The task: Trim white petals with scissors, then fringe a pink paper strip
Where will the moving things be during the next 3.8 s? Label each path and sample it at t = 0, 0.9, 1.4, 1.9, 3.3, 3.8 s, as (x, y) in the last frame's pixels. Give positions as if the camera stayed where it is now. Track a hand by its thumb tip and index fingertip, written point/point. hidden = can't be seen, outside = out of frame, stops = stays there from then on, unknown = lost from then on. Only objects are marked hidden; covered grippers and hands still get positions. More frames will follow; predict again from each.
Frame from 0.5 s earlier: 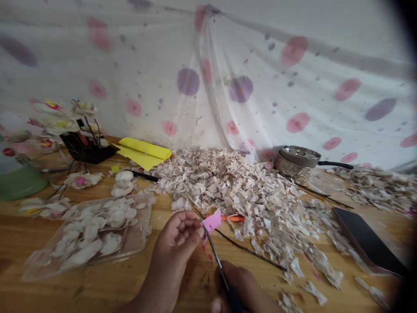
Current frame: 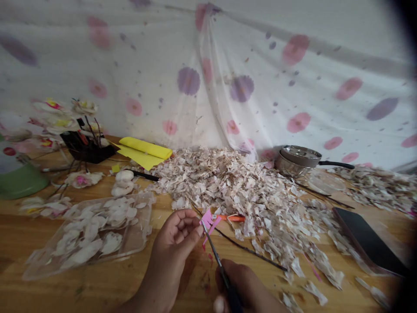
dark-handled scissors: (220, 266) (258, 251) (259, 259) (254, 259) (248, 260) (246, 259)
pink paper strip: (209, 221) (212, 249) (223, 248) (222, 247) (217, 247) (216, 245)
left hand: (203, 223)/(194, 215) (203, 239)/(207, 222) (211, 227)/(214, 225) (224, 245)/(226, 244) (235, 255)/(223, 257) (228, 250)/(221, 255)
right hand: (206, 312)/(220, 300) (230, 252)/(241, 237) (227, 261)/(243, 252) (222, 262)/(239, 252) (219, 266)/(234, 256) (218, 266)/(233, 256)

